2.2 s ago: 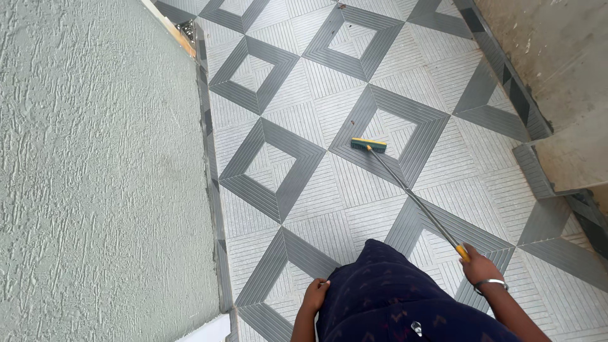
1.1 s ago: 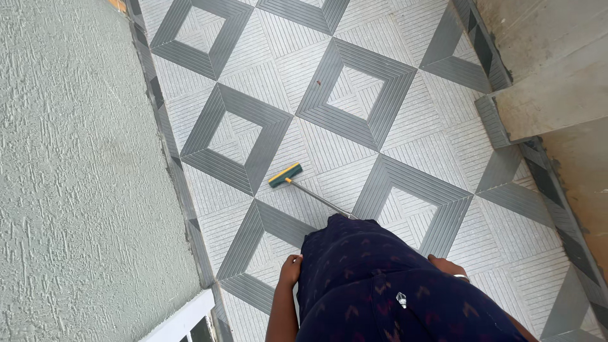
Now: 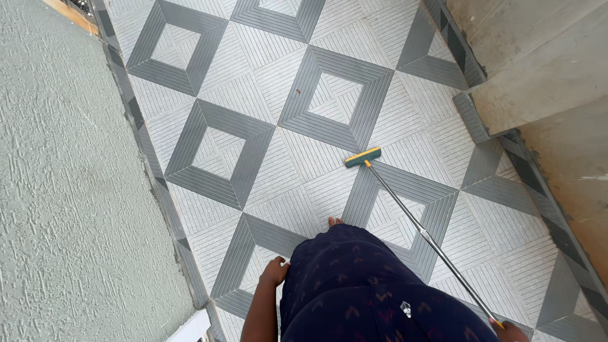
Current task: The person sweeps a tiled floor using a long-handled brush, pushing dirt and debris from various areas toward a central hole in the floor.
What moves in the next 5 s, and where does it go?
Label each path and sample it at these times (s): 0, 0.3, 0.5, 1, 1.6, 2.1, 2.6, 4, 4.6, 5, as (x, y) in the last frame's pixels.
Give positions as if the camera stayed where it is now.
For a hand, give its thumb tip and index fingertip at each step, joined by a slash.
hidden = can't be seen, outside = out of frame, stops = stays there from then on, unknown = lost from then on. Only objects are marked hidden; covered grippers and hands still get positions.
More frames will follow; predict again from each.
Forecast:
long-handled brush with green and yellow head: (418, 226) (445, 250) (431, 207) (343, 114) (344, 153) (299, 72) (340, 125) (396, 128) (359, 40) (417, 136)
left hand: (292, 259)/(285, 257) (301, 240)/(294, 236) (302, 244)/(295, 242) (285, 255)/(275, 254) (262, 178)/(260, 179) (239, 187)/(237, 193) (254, 185)/(256, 190) (266, 143)/(262, 147) (281, 129)/(277, 136) (281, 113)/(277, 117)
right hand: (482, 303)/(495, 317) (506, 334)/outside (480, 279)/(492, 286) (386, 165)/(397, 167) (394, 226)/(405, 224) (333, 114)/(344, 117) (398, 177)/(405, 180) (435, 193)/(451, 200) (406, 83)/(412, 91) (448, 192)/(460, 205)

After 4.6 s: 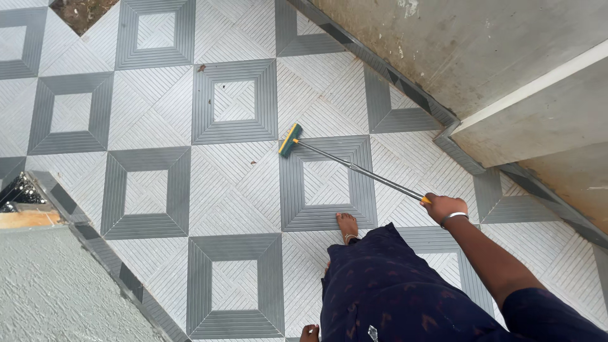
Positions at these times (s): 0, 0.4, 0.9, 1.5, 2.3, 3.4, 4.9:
long-handled brush with green and yellow head: (351, 166) (451, 243) (381, 157) (365, 143) (332, 128) (284, 140) (243, 95)
left hand: (322, 303)/(317, 304) (310, 275)/(304, 274) (318, 285)/(312, 284) (311, 263)/(307, 263) (282, 218)/(275, 219) (284, 223)/(281, 227) (273, 210)/(270, 216)
right hand: (421, 202)/(428, 202) (528, 323)/(540, 323) (447, 199)/(452, 192) (436, 186)/(439, 188) (371, 176)/(373, 166) (354, 131)/(350, 135) (301, 93)/(297, 87)

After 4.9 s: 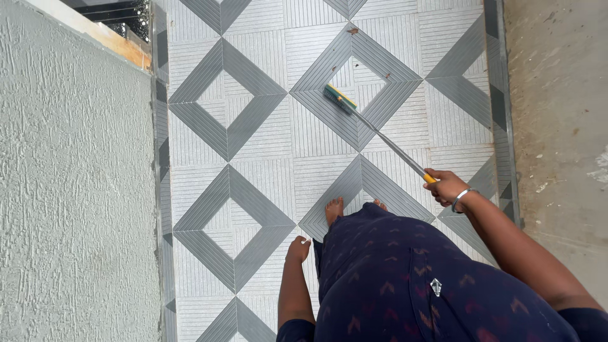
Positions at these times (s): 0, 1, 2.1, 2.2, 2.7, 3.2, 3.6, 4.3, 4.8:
long-handled brush with green and yellow head: (378, 133) (402, 140) (397, 161) (387, 131) (404, 159) (456, 144) (428, 26) (430, 92) outside
left hand: (313, 236)/(306, 235) (317, 225)/(310, 223) (307, 217)/(300, 215) (305, 219)/(299, 219) (291, 220)/(285, 219) (311, 192)/(304, 194) (344, 156)/(338, 159) (350, 156)/(340, 161) (410, 73)/(401, 55)
right hand: (430, 185)/(429, 170) (452, 191)/(452, 177) (428, 233)/(438, 230) (412, 194)/(423, 194) (448, 232)/(454, 230) (490, 217)/(499, 214) (463, 76)/(469, 78) (484, 147)/(485, 137) (419, 27)/(414, 34)

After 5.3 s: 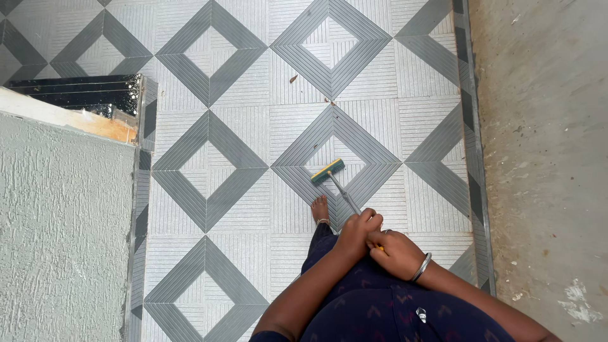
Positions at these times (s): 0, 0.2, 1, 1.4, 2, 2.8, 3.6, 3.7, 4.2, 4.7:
long-handled brush with green and yellow head: (346, 196) (335, 166) (291, 175) (305, 136) (335, 126) (365, 78) (335, 64) (326, 72) (285, 45) outside
small dry brown leaf: (294, 78) (294, 78) (294, 78) (294, 78) (294, 78) (294, 78) (294, 78) (294, 78) (294, 78) outside
left hand: (381, 229)/(378, 223) (364, 211)/(364, 204) (343, 191)/(340, 189) (344, 160)/(334, 166) (365, 169)/(367, 159) (408, 109)/(409, 101) (368, 92)/(366, 95) (362, 96)/(360, 97) (340, 52)/(336, 51) outside/(323, 1)
right hand: (373, 251)/(373, 248) (356, 227)/(359, 224) (333, 187)/(334, 194) (328, 169)/(331, 172) (356, 174)/(358, 171) (407, 102)/(405, 100) (364, 93)/(366, 90) (358, 91)/(360, 90) (329, 37)/(329, 39) outside

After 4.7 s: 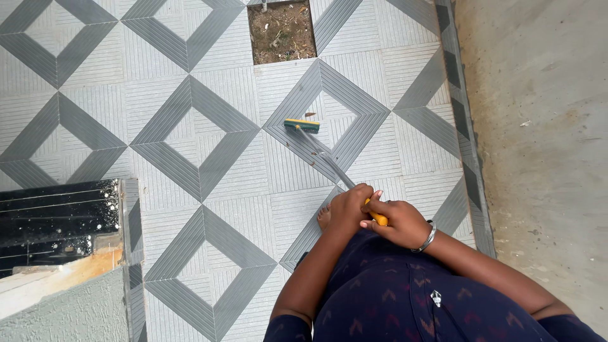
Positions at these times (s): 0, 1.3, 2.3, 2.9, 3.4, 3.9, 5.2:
long-handled brush with green and yellow head: (329, 161) (300, 150) (327, 133) (373, 183) (352, 136) (350, 161) (338, 151)
left hand: (381, 193)/(367, 203) (354, 170)/(341, 183) (392, 168)/(379, 178) (421, 208)/(408, 216) (406, 177)/(392, 183) (400, 191)/(384, 200) (390, 161)/(382, 160)
right hand: (364, 226)/(367, 212) (340, 196)/(340, 188) (380, 195)/(377, 188) (408, 222)/(406, 217) (392, 200)/(391, 195) (388, 214)/(383, 206) (387, 161)/(384, 157)

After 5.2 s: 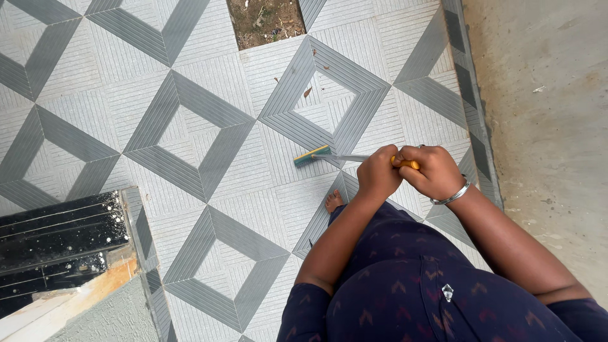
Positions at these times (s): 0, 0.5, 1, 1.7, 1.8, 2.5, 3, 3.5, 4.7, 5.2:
long-handled brush with green and yellow head: (346, 158) (347, 130) (377, 129) (372, 14) (383, 14) (376, 28) (379, 8) outside (339, 5) (345, 73)
small dry brown leaf: (307, 92) (307, 92) (307, 92) (307, 92) (307, 92) (336, 1) hidden hidden hidden hidden
left hand: (403, 161)/(394, 162) (416, 180)/(413, 168) (430, 172)/(431, 162) (428, 47)/(423, 46) (442, 49)/(435, 51) (432, 52)/(428, 43) (434, 47)/(430, 45) (426, 20)/(416, 24) (403, 35)/(394, 48) (409, 58)/(403, 62)
right hand: (402, 168)/(398, 162) (415, 192)/(412, 185) (429, 182)/(429, 173) (428, 58)/(426, 56) (446, 58)/(444, 52) (438, 54)/(438, 51) (436, 51)/(432, 45) (424, 35)/(417, 30) (413, 54)/(407, 48) (421, 48)/(410, 49)

